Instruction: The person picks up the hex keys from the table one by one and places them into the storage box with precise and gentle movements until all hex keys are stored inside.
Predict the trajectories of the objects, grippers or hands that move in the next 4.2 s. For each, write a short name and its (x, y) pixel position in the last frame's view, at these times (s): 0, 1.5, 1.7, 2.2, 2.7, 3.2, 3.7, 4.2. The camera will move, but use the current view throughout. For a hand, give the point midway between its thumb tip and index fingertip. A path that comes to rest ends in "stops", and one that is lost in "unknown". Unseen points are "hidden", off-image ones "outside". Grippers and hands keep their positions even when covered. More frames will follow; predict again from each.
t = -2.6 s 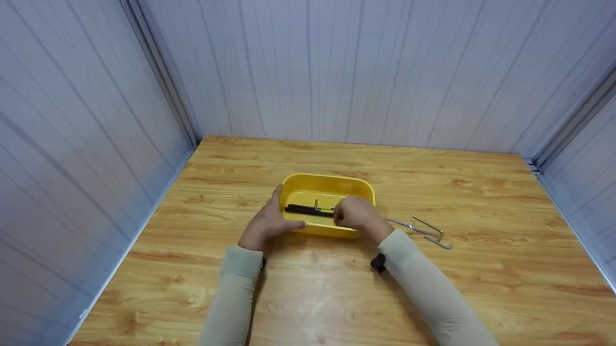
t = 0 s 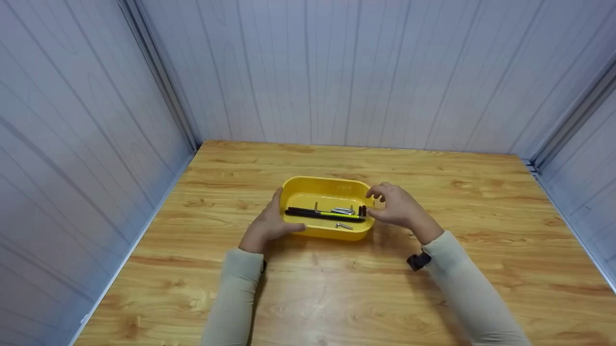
silver hex key: hidden (395, 223) (395, 222) (395, 223) (395, 223) (396, 219) (397, 213) (394, 208)
right hand: (364, 203) (393, 225) (395, 224) (395, 223) (394, 224) (393, 219) (394, 213) (391, 208)

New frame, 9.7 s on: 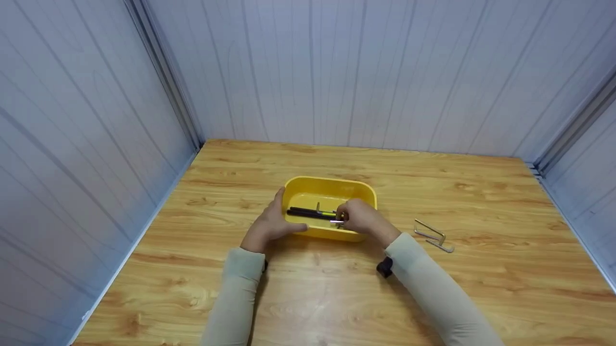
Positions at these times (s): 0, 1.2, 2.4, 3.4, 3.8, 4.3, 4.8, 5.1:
right hand: (336, 223) (338, 224) (334, 217) (335, 211) (336, 206) (351, 203) (367, 202) (377, 203)

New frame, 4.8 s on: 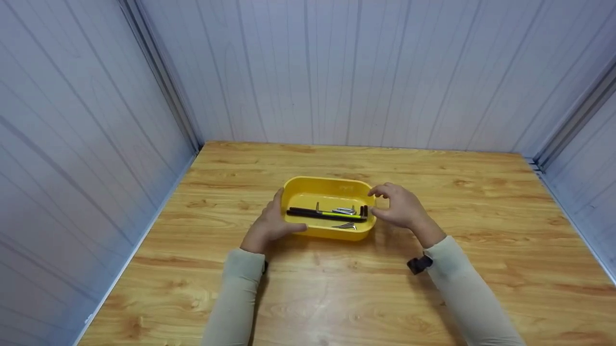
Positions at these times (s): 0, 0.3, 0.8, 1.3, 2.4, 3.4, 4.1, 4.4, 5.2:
dark metal hex key: hidden hidden hidden hidden (428, 224) (428, 225) (426, 217) (423, 214) (410, 206)
right hand: (366, 201) (377, 201) (393, 203) (411, 211) (424, 222) (426, 224) (420, 216) (419, 213) (406, 205)

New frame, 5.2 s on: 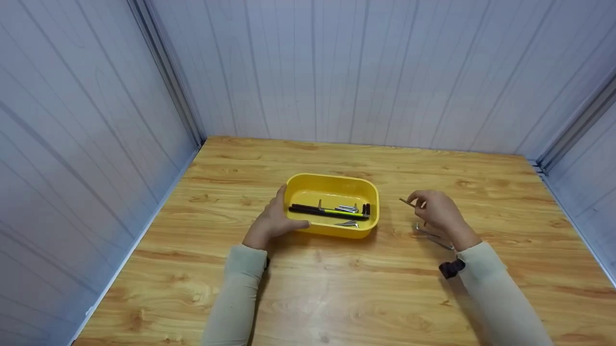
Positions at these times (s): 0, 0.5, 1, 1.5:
dark metal hex key: (413, 205) (407, 200) (400, 197) (391, 194)
right hand: (409, 205) (403, 199) (396, 196) (387, 194)

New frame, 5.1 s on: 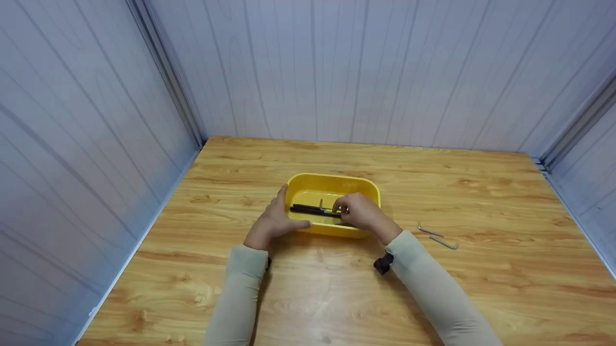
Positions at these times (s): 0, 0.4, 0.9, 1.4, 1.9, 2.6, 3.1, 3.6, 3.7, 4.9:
right hand: (336, 212) (333, 215) (333, 216) (333, 219) (337, 218) (338, 217) (330, 203) (334, 196) (337, 196) (385, 198)

